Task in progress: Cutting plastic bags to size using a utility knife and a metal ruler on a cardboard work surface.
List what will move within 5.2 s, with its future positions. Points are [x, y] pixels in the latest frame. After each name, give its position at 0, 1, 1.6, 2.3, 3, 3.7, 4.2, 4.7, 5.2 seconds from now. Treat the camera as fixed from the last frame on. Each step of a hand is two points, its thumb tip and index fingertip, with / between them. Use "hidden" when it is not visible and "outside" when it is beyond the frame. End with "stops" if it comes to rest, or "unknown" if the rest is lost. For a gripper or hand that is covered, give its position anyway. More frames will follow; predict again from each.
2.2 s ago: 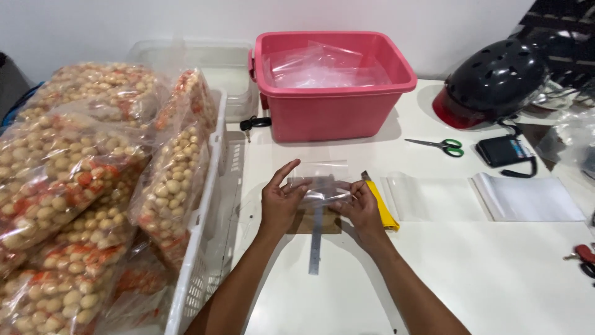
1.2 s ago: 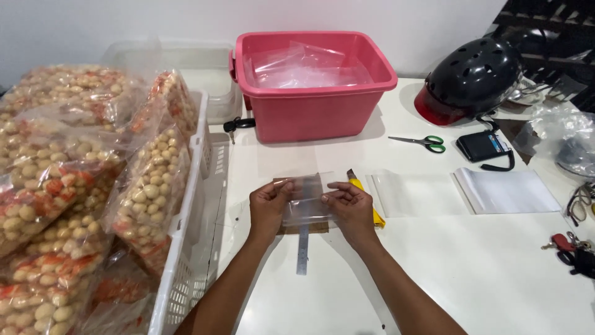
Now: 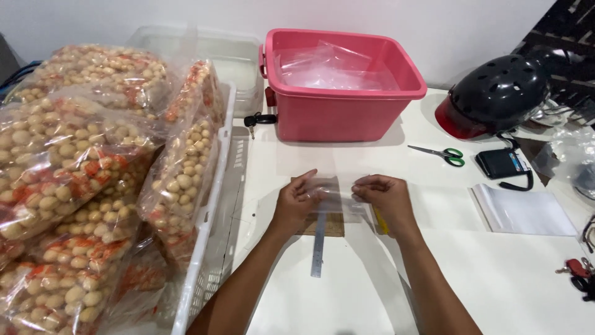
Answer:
small clear plastic bag: [335, 196] [312, 166] [344, 51] [341, 62] [341, 62] [341, 62] hidden hidden hidden
clear plastic bag: [435, 205] [435, 205] [432, 205] [429, 205] [390, 202] [323, 198] [317, 198] stops
metal ruler: [320, 230] [320, 230] [320, 230] [322, 227] [323, 278] stops
yellow utility knife: [379, 217] [379, 217] [379, 217] [379, 217] [379, 217] [379, 217] [379, 217] [379, 217] [379, 192]
left hand: [324, 191]/[316, 171] [300, 177]/[303, 173] [292, 177]/[303, 184] [342, 244]/[324, 209] [333, 242]/[329, 229] [327, 242]/[328, 230] [327, 236]/[321, 211] [324, 232]/[315, 209] [324, 234]/[309, 206]
right hand: [350, 190]/[354, 181] [351, 179]/[360, 157] [373, 44]/[378, 41] [360, 220]/[360, 197] [366, 195]/[364, 191] [310, 197]/[302, 187] [322, 209]/[319, 189] [318, 211]/[314, 190] [350, 199]/[353, 180]

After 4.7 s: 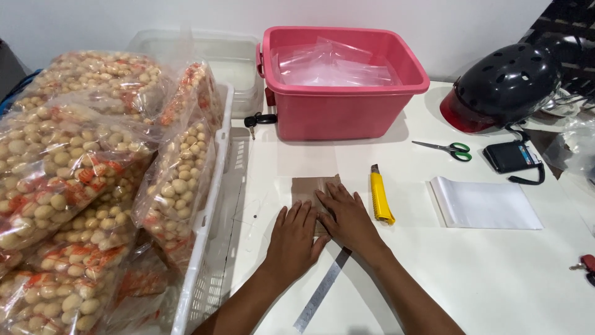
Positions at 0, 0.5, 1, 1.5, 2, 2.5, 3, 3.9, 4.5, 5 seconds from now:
metal ruler: [324, 283] [324, 283] [326, 283] [343, 280] [360, 195] [333, 212] [336, 214] stops
yellow utility knife: [380, 195] [382, 193] [410, 189] stops
left hand: [327, 235]/[317, 211] [327, 236]/[311, 208] [321, 234]/[317, 211] [316, 231]/[318, 210] [316, 229]/[318, 212] [318, 230]/[318, 212] [318, 229]/[318, 212] [331, 209]/[335, 192] [338, 223]/[337, 195] [340, 222]/[337, 193]
right hand: [320, 213]/[316, 191] [353, 201]/[356, 180] [348, 263]/[339, 252] [367, 273]/[369, 270] [372, 217]/[365, 203] [335, 237]/[332, 221] [340, 235]/[334, 216] [341, 225]/[336, 213] [358, 220]/[359, 196] [359, 220]/[359, 195]

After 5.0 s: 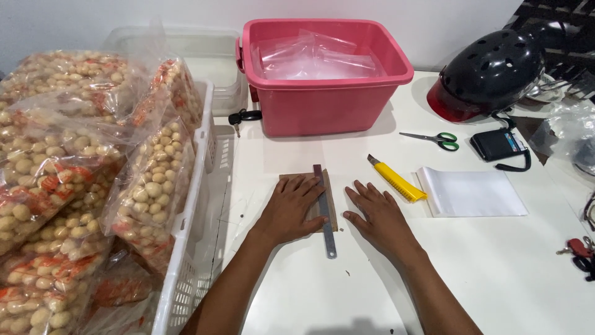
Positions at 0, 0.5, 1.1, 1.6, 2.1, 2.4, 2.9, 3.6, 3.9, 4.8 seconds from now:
yellow utility knife: [398, 181] [393, 179] [347, 190] [339, 192] [335, 189] [347, 244] [347, 190] [354, 256] [361, 182] [353, 172]
left hand: [327, 217]/[324, 188] [325, 217]/[323, 189] [328, 225]/[323, 189] [328, 231]/[322, 189] [329, 235]/[323, 190] stops
right hand: [346, 214]/[347, 189] [388, 187]/[389, 170] [347, 192]/[341, 176] [337, 194]/[336, 181] [330, 185]/[334, 198] [350, 250]/[340, 232] [346, 193]/[342, 180] [360, 267]/[351, 247] [352, 206]/[352, 189] [350, 190]/[344, 176]

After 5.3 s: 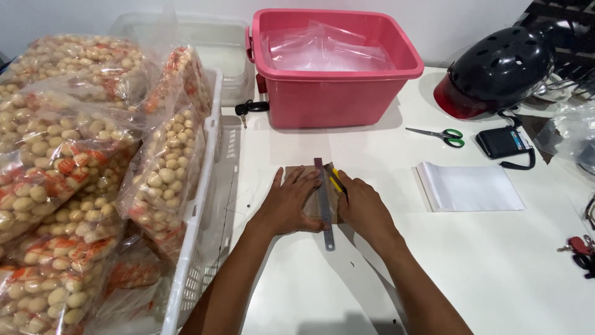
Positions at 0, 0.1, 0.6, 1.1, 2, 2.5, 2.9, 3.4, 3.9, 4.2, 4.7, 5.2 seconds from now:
clear plastic bag: [306, 188] [306, 188] [305, 188] [305, 188] [296, 189] [295, 189] [293, 190] [292, 191] [289, 194] [289, 185] [297, 183] [309, 185]
yellow utility knife: [342, 186] [342, 186] [335, 186] [350, 242] [380, 175] [387, 179] [391, 184] [399, 181] [416, 185] [399, 184] [398, 188] [397, 194]
clear plastic offcut: hidden hidden hidden hidden [378, 188] [386, 190] [391, 194] [398, 197] [419, 202] [416, 196] stops
left hand: [330, 227]/[322, 183] [329, 228]/[322, 183] [329, 228]/[322, 183] [327, 230]/[320, 180] [329, 229]/[322, 185] [332, 227]/[322, 182] [335, 230]/[318, 176] [338, 229]/[317, 177] [334, 226]/[317, 184] [329, 209]/[302, 168] [314, 186]/[308, 157] [321, 184]/[296, 145]
right hand: [343, 194]/[340, 173] [342, 194]/[341, 173] [338, 192]/[336, 172] [363, 259]/[342, 228] [352, 209]/[369, 179] [351, 207]/[376, 180] [354, 213]/[380, 186] [358, 209]/[388, 183] [379, 205]/[404, 187] [374, 202]/[391, 188] [340, 181]/[338, 169] [339, 175]/[334, 174]

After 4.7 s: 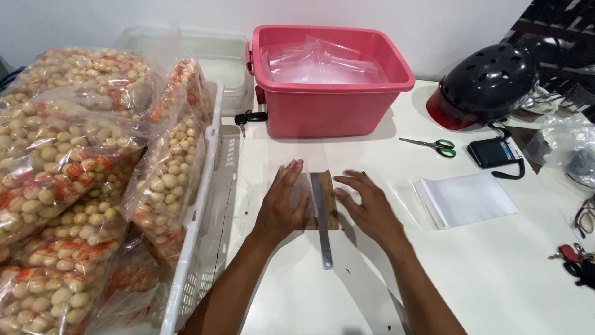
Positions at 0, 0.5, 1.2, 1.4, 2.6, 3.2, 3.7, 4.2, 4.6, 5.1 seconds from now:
clear plastic bag: [293, 190] [305, 192] [316, 179] [314, 179] [317, 181] [315, 185] [319, 180] [321, 180] [310, 181] [318, 182]
left hand: [310, 193]/[304, 164] [316, 191]/[292, 153] [289, 172]/[296, 170] [290, 174]/[295, 171] [297, 175]/[298, 176] [292, 172]/[296, 174] [292, 179]/[298, 173] [298, 182]/[295, 167] [294, 186]/[289, 162] [298, 180]/[297, 166]
right hand: [335, 187]/[333, 176] [334, 183]/[329, 181] [342, 180]/[343, 177] [340, 179]/[342, 177] [343, 179]/[347, 175] [345, 180]/[347, 173] [346, 180]/[348, 174] [345, 190]/[350, 171] [340, 187]/[341, 180] [341, 184]/[351, 166]

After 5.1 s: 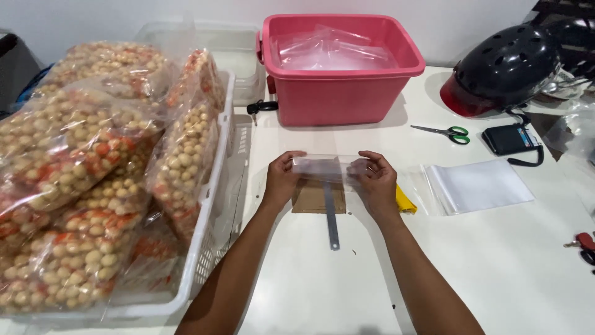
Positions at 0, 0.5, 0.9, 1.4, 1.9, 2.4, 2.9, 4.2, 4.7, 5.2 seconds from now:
clear plastic bag: [327, 170] [327, 171] [335, 173] [318, 162] [326, 173] [330, 171] [332, 169] [329, 177] [328, 170] [333, 171]
left hand: [308, 168]/[307, 154] [307, 167]/[308, 150] [323, 174]/[317, 160] [295, 151]/[299, 152] [312, 161]/[311, 157] [321, 174]/[312, 155] [319, 172]/[315, 164] [323, 176]/[320, 166] [315, 169]/[310, 162] [316, 166]/[311, 160]
right hand: [350, 172]/[360, 154] [347, 177]/[351, 165] [346, 178]/[363, 164] [341, 181]/[342, 179] [342, 177]/[355, 162] [348, 170]/[355, 163] [352, 168]/[357, 159] [341, 178]/[349, 159] [357, 164]/[358, 160] [365, 161]/[364, 159]

